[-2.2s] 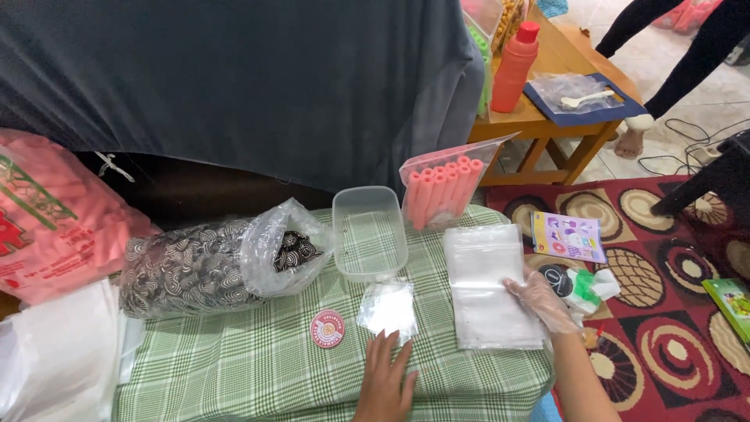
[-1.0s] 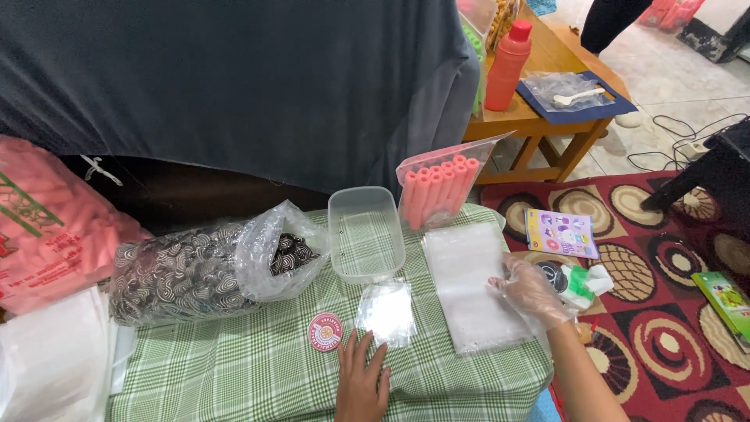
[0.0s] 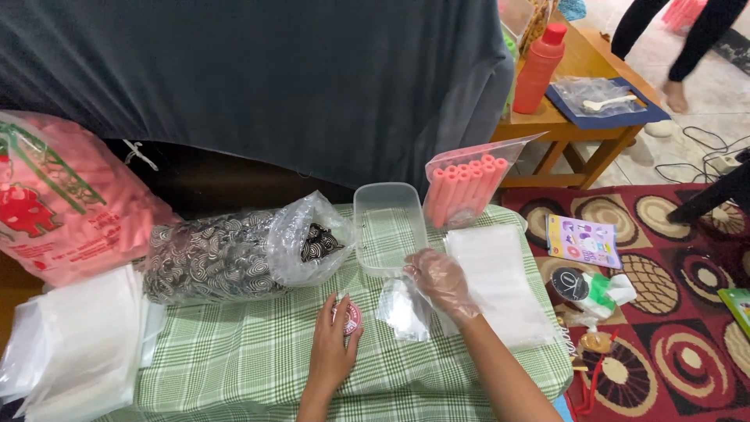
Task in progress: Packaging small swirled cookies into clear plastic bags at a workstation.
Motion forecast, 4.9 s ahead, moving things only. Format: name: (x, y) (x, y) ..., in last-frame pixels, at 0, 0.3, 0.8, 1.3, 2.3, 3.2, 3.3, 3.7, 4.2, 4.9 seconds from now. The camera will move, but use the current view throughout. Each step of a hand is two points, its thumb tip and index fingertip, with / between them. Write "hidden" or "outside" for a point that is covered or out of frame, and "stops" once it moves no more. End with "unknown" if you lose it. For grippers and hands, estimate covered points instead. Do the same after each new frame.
left hand: (360, 328)/(347, 295) (331, 322)/(305, 297) (237, 280)/(206, 271) (300, 270)/(274, 232) (242, 275)/(209, 264) (312, 270)/(300, 278) (306, 269)/(301, 277) (301, 261)/(297, 270) (286, 261)/(286, 273) (278, 257)/(270, 260)
right hand: (407, 266)/(405, 261) (423, 269)/(416, 264) (370, 266)/(369, 264) (309, 259)/(317, 254) (314, 264)/(321, 259) (320, 266)/(326, 260) (324, 263)/(326, 260) (296, 256)/(305, 237) (293, 256)/(298, 230) (302, 240)/(313, 225)

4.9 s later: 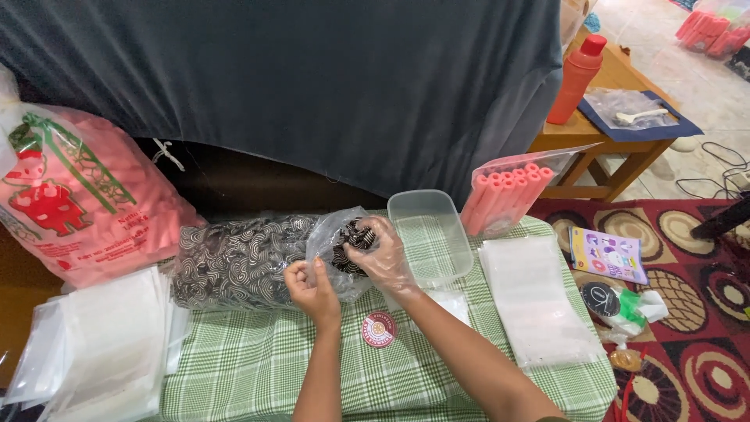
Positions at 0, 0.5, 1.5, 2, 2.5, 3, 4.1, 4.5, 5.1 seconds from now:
handful of swirled cookies: (359, 237) (403, 214) (423, 240) stops
left hand: (317, 261)/(308, 264) (327, 262)/(306, 273) (332, 266)/(326, 260) (331, 264)/(325, 254) (331, 267)/(323, 257) (339, 265)/(319, 255) (337, 275)/(322, 264) (335, 273)/(321, 263) (327, 264)/(311, 258)
right hand: (347, 244)/(358, 229) (384, 209)/(408, 201) (436, 238)/(421, 208) (385, 300)/(374, 298) (409, 288)/(401, 291) (390, 258)/(370, 245) (325, 290)/(336, 276) (338, 276)/(344, 265) (352, 264)/(339, 248)

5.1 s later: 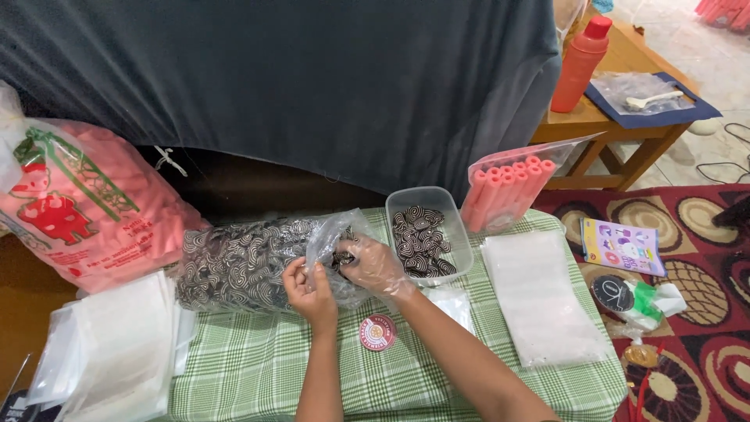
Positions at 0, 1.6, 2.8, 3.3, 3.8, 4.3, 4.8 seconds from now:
handful of swirled cookies: (346, 253) (415, 232) hidden hidden hidden hidden hidden
right hand: (346, 266)/(332, 250) (431, 223)/(414, 206) (383, 312)/(377, 308) (365, 296)/(363, 300) (397, 286)/(400, 296) (427, 241)/(411, 246) (335, 279)/(345, 275)

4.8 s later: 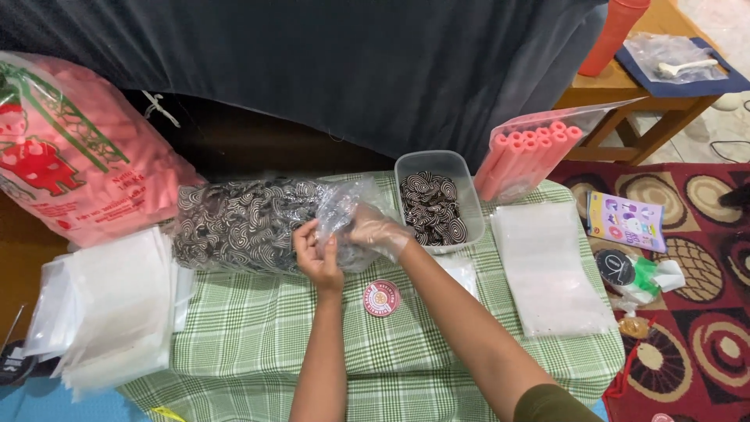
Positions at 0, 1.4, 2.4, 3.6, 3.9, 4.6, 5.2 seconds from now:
handful of swirled cookies: hidden (349, 220) (383, 200) hidden hidden hidden hidden
left hand: (333, 238)/(318, 223) (325, 230)/(310, 220) (324, 223)/(313, 211) (312, 218)/(302, 208) stops
right hand: (336, 246)/(346, 242) (346, 234)/(343, 222) (389, 212)/(379, 185) (419, 264)/(407, 260) (385, 265)/(385, 268) (398, 250)/(403, 252) (401, 238)/(401, 245)

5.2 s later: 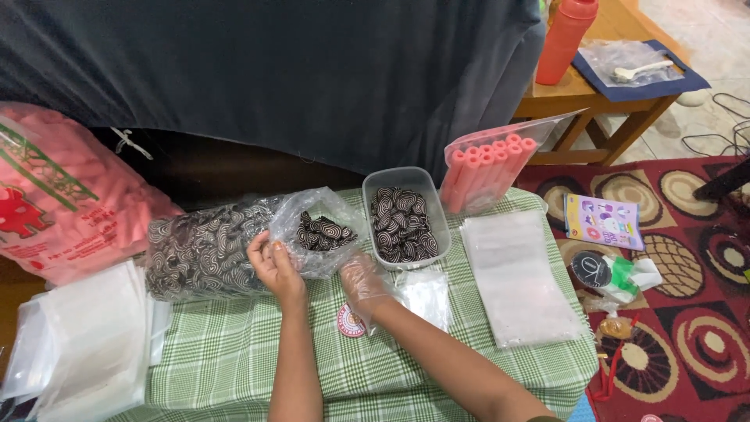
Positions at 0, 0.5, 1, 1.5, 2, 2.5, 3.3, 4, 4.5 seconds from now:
large clear bag of swirled cookies: (254, 246) (258, 245) (257, 249) (253, 266) (247, 253) (242, 255) (249, 255) (256, 253) (256, 251)
handful of swirled cookies: hidden hidden hidden hidden hidden (308, 240) (322, 230) (389, 222) hidden
right hand: (370, 257)/(370, 264) (365, 278)/(365, 281) (380, 228)/(370, 217) (294, 270)/(302, 246) (306, 272)/(316, 256) (307, 252)/(311, 246) (327, 250)/(325, 223) (399, 221)/(387, 202) (429, 196)/(431, 195)

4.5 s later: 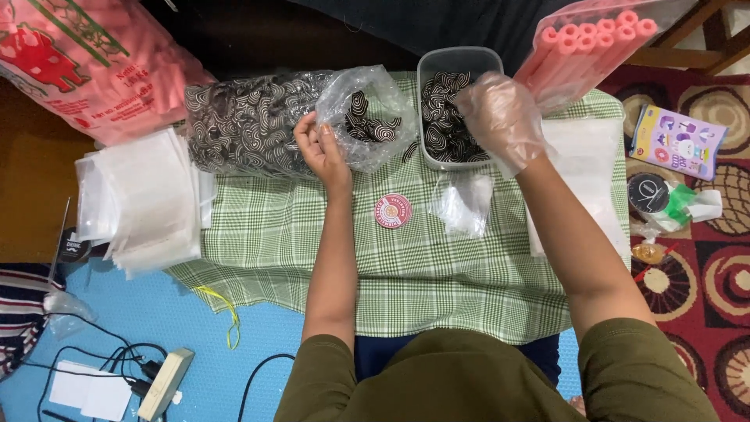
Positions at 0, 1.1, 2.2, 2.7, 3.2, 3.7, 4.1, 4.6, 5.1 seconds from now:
right hand: (499, 79)/(502, 77) (411, 140)/(424, 149) (382, 131)/(383, 132) (358, 145)/(362, 128) (355, 140)/(360, 135) (356, 144)/(361, 133) (357, 144)/(360, 143) (363, 134)/(363, 140) (352, 131)/(359, 124)

